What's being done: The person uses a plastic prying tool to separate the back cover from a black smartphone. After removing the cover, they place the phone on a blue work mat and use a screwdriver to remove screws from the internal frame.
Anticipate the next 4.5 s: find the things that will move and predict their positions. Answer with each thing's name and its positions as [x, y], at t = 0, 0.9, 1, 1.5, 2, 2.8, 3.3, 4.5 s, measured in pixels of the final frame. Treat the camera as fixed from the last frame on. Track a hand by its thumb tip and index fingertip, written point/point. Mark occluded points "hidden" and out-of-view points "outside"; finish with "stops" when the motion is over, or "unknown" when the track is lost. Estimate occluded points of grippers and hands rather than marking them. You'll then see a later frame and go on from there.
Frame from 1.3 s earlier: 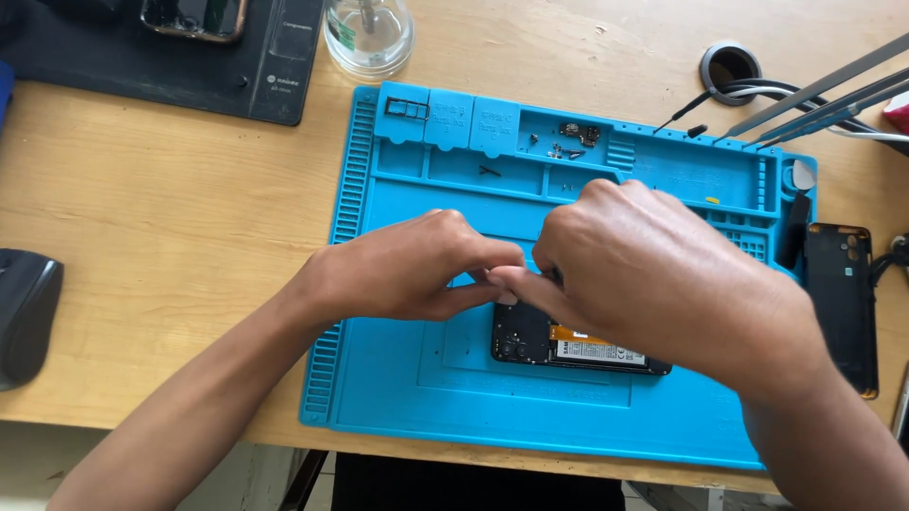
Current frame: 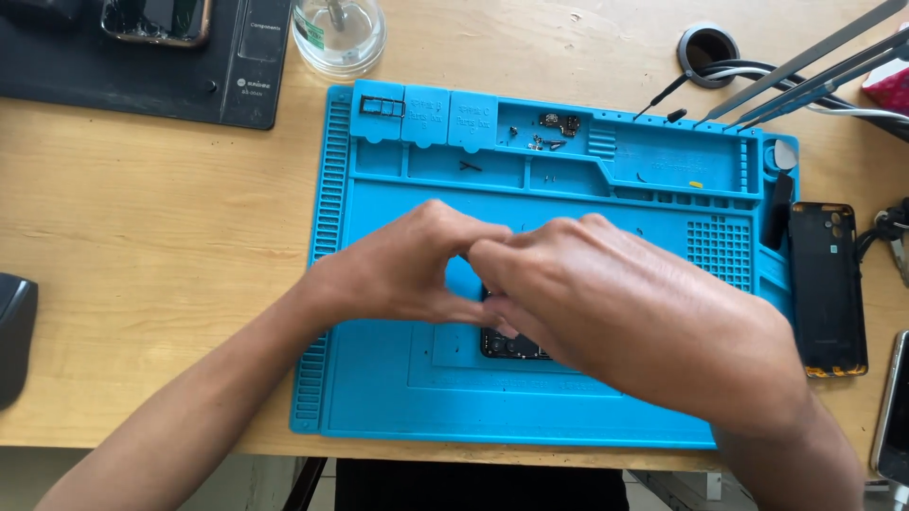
silver precision screwdriver: hidden hidden hidden hidden [531, 216] [612, 189] [811, 133] [596, 289]
tiny phone screw: hidden hidden hidden hidden hidden [529, 248] [573, 161] hidden
left hand: [510, 322]/[512, 291] [487, 301]/[483, 290] [495, 297]/[489, 289] [469, 292]/[460, 288] [505, 282]/[509, 263] [525, 273]/[548, 234] [571, 175]/[585, 161] [517, 297]/[535, 281]
right hand: [489, 313]/[530, 311] [462, 309]/[503, 275] [503, 290]/[495, 270] [441, 305]/[503, 274] [491, 276]/[502, 198] [618, 181]/[612, 171] [852, 112]/[831, 117] [565, 304]/[641, 254]

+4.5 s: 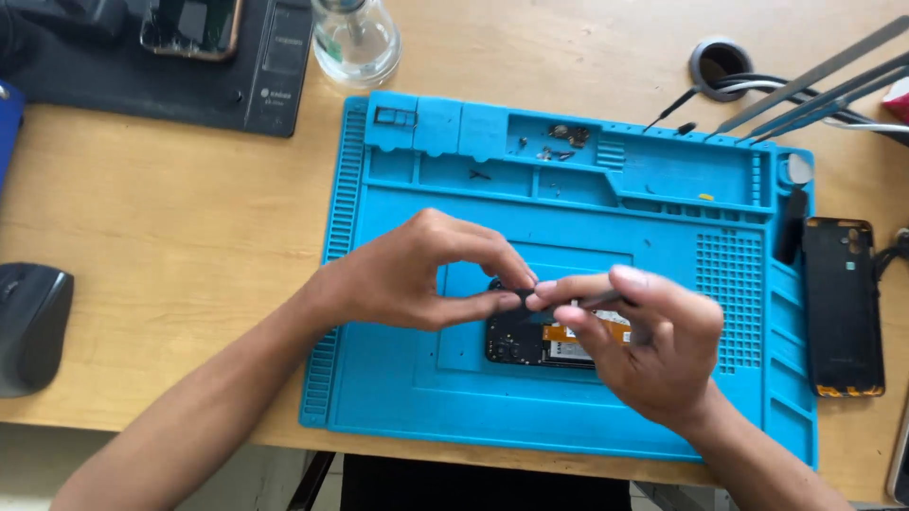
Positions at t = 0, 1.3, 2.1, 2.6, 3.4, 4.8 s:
silver precision screwdriver: [594, 301] [546, 318] [545, 329] [554, 336] [532, 329] hidden
left hand: [518, 306]/[535, 291] [495, 343]/[514, 306] [493, 337]/[515, 331] [494, 346]/[545, 304] [504, 348]/[515, 325] [497, 333]/[472, 315]
right hand: [565, 315]/[636, 268] [521, 349]/[558, 304] [514, 352]/[535, 315] [506, 351]/[524, 320] [490, 338]/[569, 345] [447, 326]/[469, 318]

